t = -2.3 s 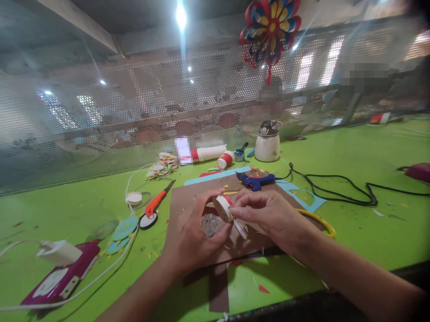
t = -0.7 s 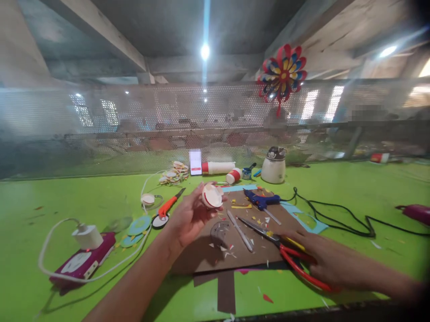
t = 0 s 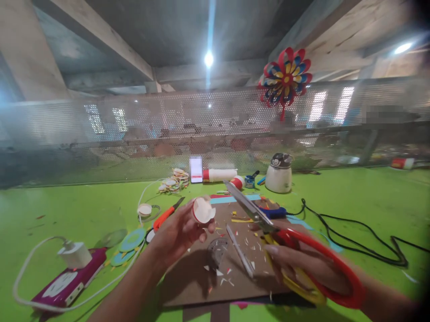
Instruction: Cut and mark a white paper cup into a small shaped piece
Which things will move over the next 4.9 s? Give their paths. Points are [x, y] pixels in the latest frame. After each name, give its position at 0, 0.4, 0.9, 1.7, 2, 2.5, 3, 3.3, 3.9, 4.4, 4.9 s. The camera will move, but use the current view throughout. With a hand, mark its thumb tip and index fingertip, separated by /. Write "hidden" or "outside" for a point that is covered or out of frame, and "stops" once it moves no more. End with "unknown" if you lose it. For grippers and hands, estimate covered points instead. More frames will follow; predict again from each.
white and red paper cup base: [204, 211] [229, 241] [231, 238] [209, 218] [201, 211] [197, 207] [197, 205] [196, 198] [195, 204] [200, 206] [200, 206]
scissors with red and yellow handles: [277, 234] [269, 231] [253, 235] [261, 240] [262, 240] [254, 251] [252, 258] [260, 234] [255, 244] [255, 254] [255, 253]
left hand: [198, 202]/[211, 201] [226, 224]/[236, 237] [234, 236]/[241, 227] [206, 213]/[214, 205] [196, 201]/[204, 203] [192, 196]/[203, 201] [192, 197]/[200, 196] [196, 200]/[190, 184] [188, 194]/[200, 198] [192, 202]/[204, 201] [194, 205]/[205, 202]
right hand: [268, 249]/[251, 234] [253, 237]/[252, 232] [237, 246]/[232, 229] [252, 246]/[240, 252] [254, 246]/[244, 256] [248, 251]/[247, 275] [247, 266]/[247, 281] [249, 237]/[243, 244] [245, 246]/[240, 260] [246, 255]/[239, 270] [246, 256]/[242, 276]

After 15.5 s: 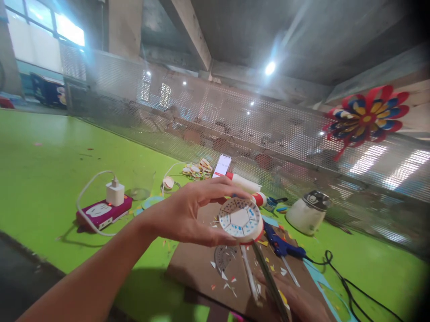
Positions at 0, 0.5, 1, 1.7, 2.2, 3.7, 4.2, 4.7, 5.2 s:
white and red paper cup base: [241, 220] [243, 225] [244, 222] [241, 216] [240, 216] [241, 207] [244, 209] stops
scissors with red and yellow handles: hidden [277, 293] [279, 296] [276, 290] [275, 293] [274, 286] stops
left hand: [234, 248]/[259, 201] [237, 253]/[261, 205] [242, 250]/[258, 208] [243, 237]/[251, 207] [241, 236]/[250, 207] [237, 226]/[249, 193] [243, 227]/[252, 195] [242, 227]/[250, 196] [244, 224]/[254, 193]

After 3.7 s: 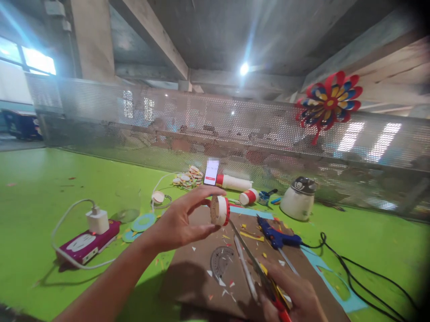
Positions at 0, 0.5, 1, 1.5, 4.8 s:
white and red paper cup base: [220, 210] [223, 212] [223, 212] [225, 211] [213, 220]
left hand: [219, 230]/[225, 195] [224, 230]/[229, 197] [223, 230]/[228, 197] [225, 227]/[230, 194] [208, 219]/[224, 226]
right hand: [267, 289]/[255, 274] [270, 286]/[259, 280] [271, 288]/[255, 265] [271, 292]/[256, 269] unknown

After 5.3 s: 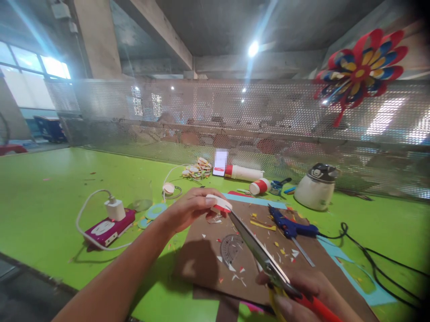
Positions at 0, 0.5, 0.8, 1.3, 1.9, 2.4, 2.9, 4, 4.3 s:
white and red paper cup base: [219, 205] [220, 199] [245, 230] [254, 248] [259, 249] [254, 249] [238, 207] [228, 195] [229, 196]
scissors with red and yellow handles: hidden [287, 263] [308, 249] [298, 254] [298, 260] [301, 257] [289, 265] [269, 255] [270, 255]
left hand: [217, 202]/[230, 207] [223, 206]/[232, 194] [248, 245]/[255, 221] [260, 267]/[266, 240] [259, 265]/[269, 237] [258, 266]/[264, 241] [240, 219]/[242, 195] [229, 204]/[230, 182] [231, 207]/[232, 183]

